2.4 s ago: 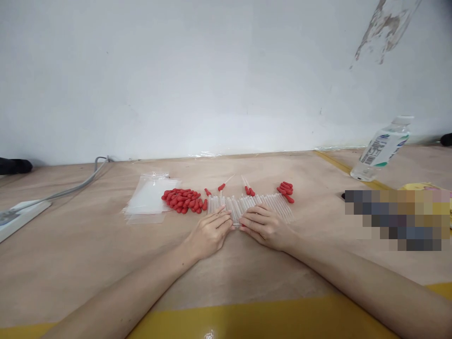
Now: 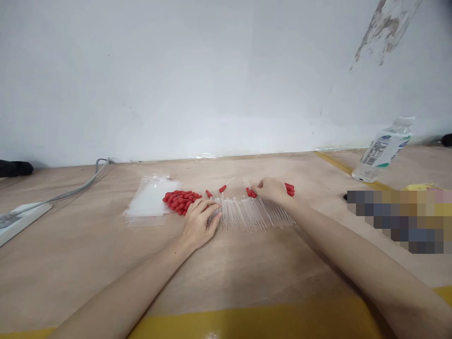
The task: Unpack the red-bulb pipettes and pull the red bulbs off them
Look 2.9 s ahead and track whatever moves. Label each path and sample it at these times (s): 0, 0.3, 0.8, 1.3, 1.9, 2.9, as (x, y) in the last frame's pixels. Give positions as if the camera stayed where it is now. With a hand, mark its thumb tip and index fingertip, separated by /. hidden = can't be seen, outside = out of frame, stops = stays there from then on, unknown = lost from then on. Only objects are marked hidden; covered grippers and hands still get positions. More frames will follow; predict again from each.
clear pipette tube: (249, 185) (250, 184) (239, 218) (239, 227) (221, 207) (222, 210)
red rubber bulb: (253, 194) (254, 193) hidden hidden hidden (292, 180)
left hand: (219, 214)/(222, 207) (220, 214)/(222, 207) (228, 222)/(237, 210) (232, 230)/(238, 227) (212, 214)/(218, 210) (228, 228)/(230, 208)
right hand: (254, 188)/(260, 195) (251, 189)/(257, 194) (253, 219)/(249, 217) (248, 230)/(242, 228) (271, 206)/(267, 202) (294, 183)/(297, 181)

